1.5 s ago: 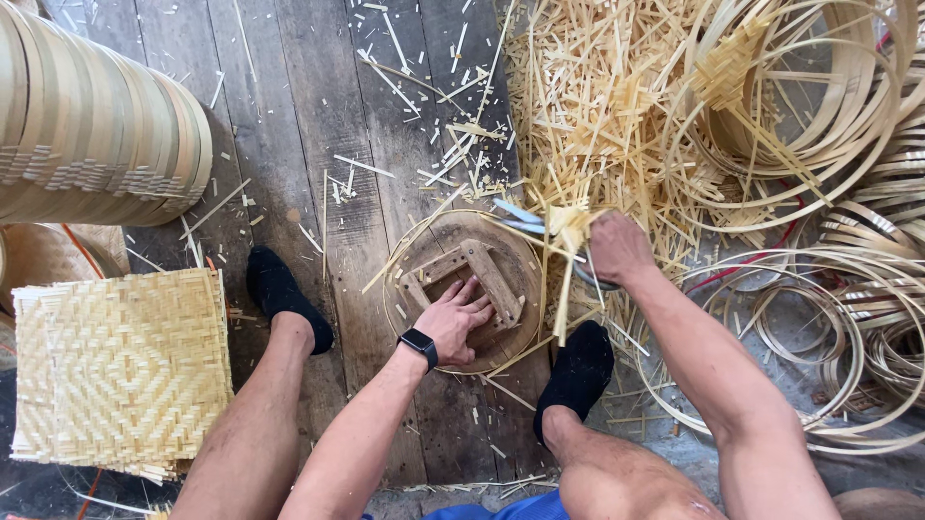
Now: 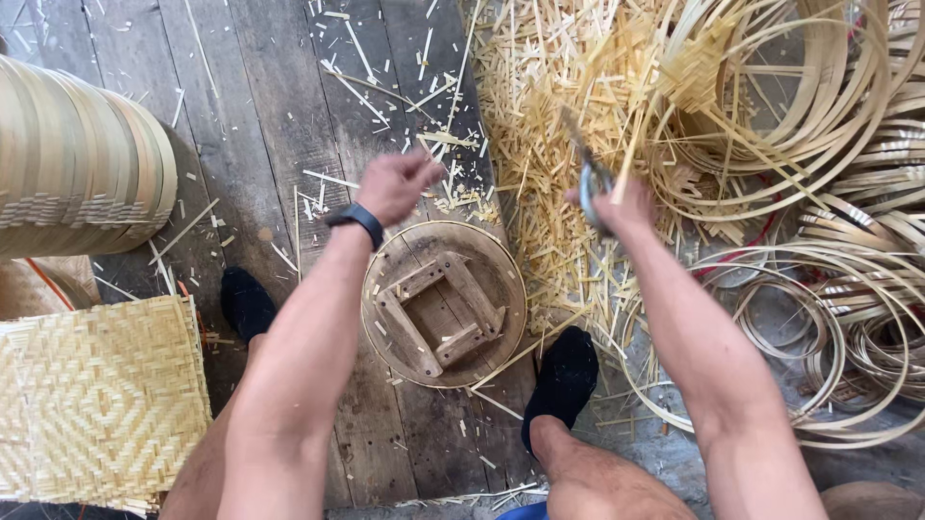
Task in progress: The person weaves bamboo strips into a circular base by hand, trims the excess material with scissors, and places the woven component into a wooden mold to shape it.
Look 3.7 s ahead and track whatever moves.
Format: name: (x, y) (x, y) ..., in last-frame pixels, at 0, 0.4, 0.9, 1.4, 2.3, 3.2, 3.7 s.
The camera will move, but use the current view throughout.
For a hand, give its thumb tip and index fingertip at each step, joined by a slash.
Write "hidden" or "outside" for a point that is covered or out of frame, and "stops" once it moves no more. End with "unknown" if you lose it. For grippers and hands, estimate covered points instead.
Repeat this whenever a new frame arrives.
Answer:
metal scissors: (590, 170) (563, 224) stops
thin bamboo hoop: (444, 305) (446, 307) (446, 310) (448, 306) (452, 310) (457, 278) (455, 277)
round wooden mold with square frame: (442, 311) (442, 311) (442, 311) (442, 311) (444, 318) (449, 286) (450, 285)
left hand: (442, 165)/(434, 154) (473, 231)/(464, 225) (484, 231)/(461, 224) (382, 268)/(382, 269) (375, 335)/(372, 337) (400, 336)/(395, 340) (436, 355)/(437, 360)
right hand: (580, 191)/(599, 201) (521, 285)/(528, 278) (517, 286)/(523, 287) (517, 301)/(521, 307) (515, 316)/(521, 318) (524, 306)/(530, 300) (526, 306)/(539, 303)

